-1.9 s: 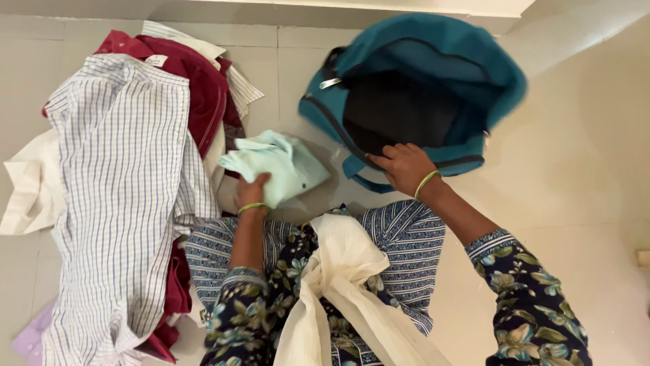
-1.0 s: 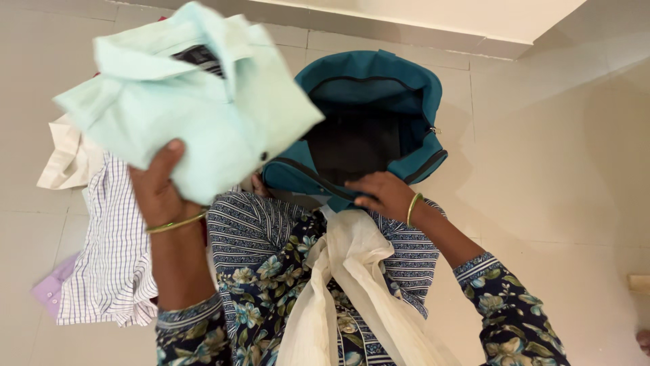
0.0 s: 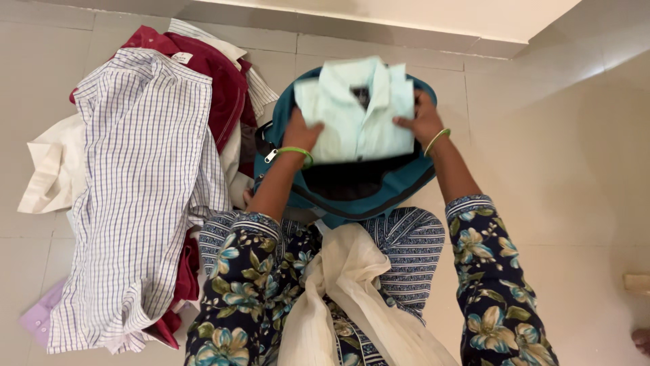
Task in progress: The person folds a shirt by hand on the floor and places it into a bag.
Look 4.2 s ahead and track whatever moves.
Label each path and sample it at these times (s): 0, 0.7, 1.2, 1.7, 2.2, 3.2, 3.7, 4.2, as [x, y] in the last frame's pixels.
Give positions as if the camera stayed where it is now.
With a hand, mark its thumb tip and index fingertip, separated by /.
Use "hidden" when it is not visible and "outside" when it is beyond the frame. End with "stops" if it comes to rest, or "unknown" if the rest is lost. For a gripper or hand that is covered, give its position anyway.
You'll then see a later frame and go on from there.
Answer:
folded mint green shirt: [355, 112] [343, 148] [338, 149] [339, 154] [355, 150] [355, 150] [355, 150] hidden
teal duffel bag: [350, 175] [350, 175] [337, 133] [340, 142] [345, 134] [388, 153] [524, 164] [530, 165]
left hand: [323, 124]/[309, 111] [344, 182]/[328, 166] [373, 242]/[365, 211] [358, 255]/[365, 231] [278, 216]/[265, 193] [327, 198]/[305, 165] [206, 213]/[178, 196] [157, 263]/[136, 252]
right hand: [393, 122]/[406, 95] [386, 146]/[392, 127] [348, 187]/[317, 162] [334, 197]/[309, 162] [378, 123]/[373, 111] [484, 146]/[475, 129] [581, 221]/[594, 204] [591, 186]/[617, 168]

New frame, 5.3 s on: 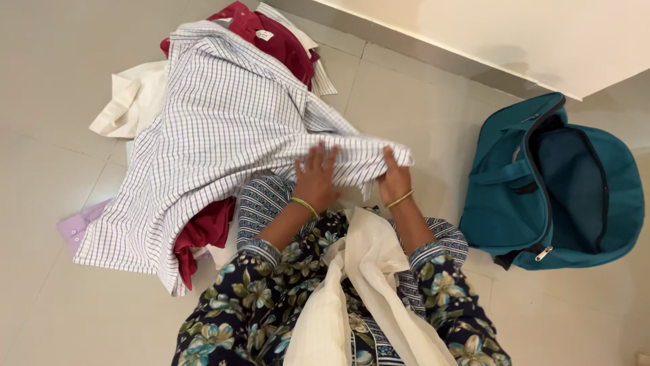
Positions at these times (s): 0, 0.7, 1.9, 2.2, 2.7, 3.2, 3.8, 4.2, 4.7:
white checked shirt: [223, 142] [387, 75] [500, 73] [430, 62] [350, 125] [335, 132] [341, 129] [338, 138] [337, 142]
left hand: [341, 191]/[335, 144] [163, 48]/[162, 36] [216, 58]/[218, 55] [187, 18]/[199, 15] [190, 130]/[196, 125] [326, 210]/[328, 183] [347, 201]/[356, 197] [218, 112]/[201, 102] [224, 102]/[207, 88]
right hand: [387, 150]/[385, 144] outside outside [585, 161]/[618, 132] [519, 195]/[521, 176] [475, 203]/[484, 209] [386, 189]/[392, 183] [382, 205]/[387, 203] [380, 209]/[385, 205]

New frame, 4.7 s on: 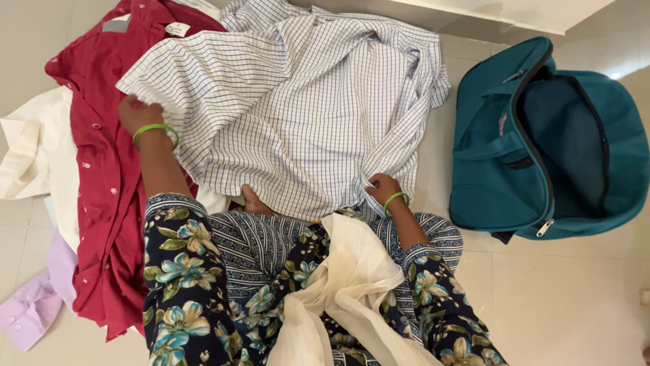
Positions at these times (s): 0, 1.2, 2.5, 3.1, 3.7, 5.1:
white checked shirt: [310, 114] [330, 113] [331, 118] [324, 118] stops
left hand: [159, 101]/[133, 87] [305, 200]/[313, 189] [330, 172]/[327, 171] [339, 167]/[337, 166] stops
right hand: [366, 189]/[371, 183] [352, 191]/[350, 199] [349, 175]/[355, 167] [348, 170]/[354, 160] stops

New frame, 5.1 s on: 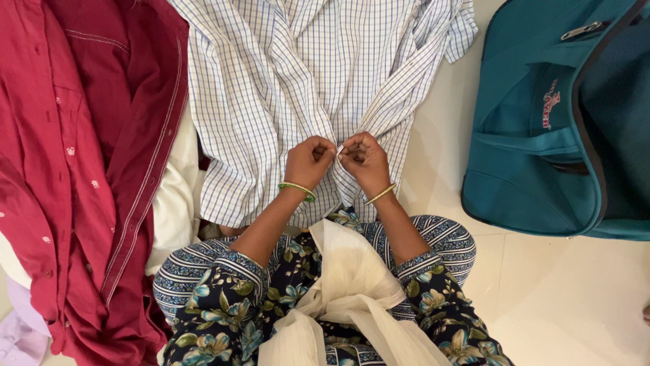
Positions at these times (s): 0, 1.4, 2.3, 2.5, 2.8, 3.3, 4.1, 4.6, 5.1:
white checked shirt: [310, 86] [312, 88] [311, 89] [312, 91] [311, 93] [310, 93] [308, 97] stops
left hand: [334, 152]/[332, 150] [331, 151]/[327, 151] [324, 190]/[328, 188] [329, 195]/[323, 190] [317, 163]/[321, 153] [306, 164]/[306, 159] [329, 159]/[327, 155] stops
right hand: [340, 157]/[347, 146] [337, 161]/[343, 149] [355, 154]/[358, 148] [344, 167]/[342, 152] [343, 163]/[347, 158] [346, 164]/[352, 154] [336, 163]/[346, 148] stops

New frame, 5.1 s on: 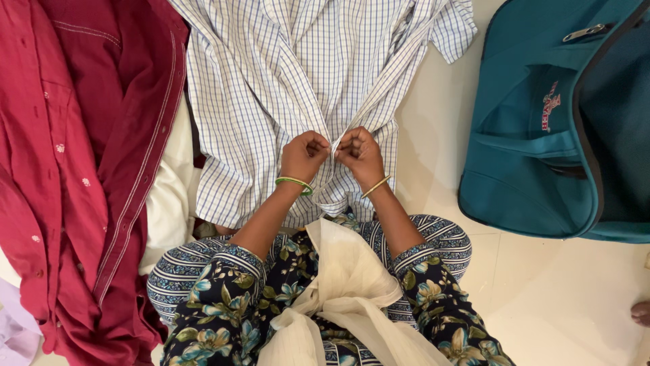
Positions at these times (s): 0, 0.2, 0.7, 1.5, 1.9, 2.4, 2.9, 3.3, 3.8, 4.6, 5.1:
left hand: [328, 149]/[325, 146] [328, 150]/[327, 147] [332, 149]/[327, 149] [328, 145]/[324, 144] [328, 144]/[323, 140] [328, 158]/[330, 137] [334, 208]/[321, 199] [314, 152]/[321, 135] [314, 142]/[311, 140] [321, 135]/[318, 127] [330, 138]/[328, 128]
right hand: [335, 153]/[344, 141] [335, 154]/[344, 142] [331, 154]/[342, 143] [328, 158]/[339, 143] [336, 147]/[343, 141] [352, 132]/[357, 127] [337, 145]/[338, 126] [336, 141]/[343, 141] [336, 145]/[346, 132] [338, 141]/[354, 129] [335, 140]/[350, 128]

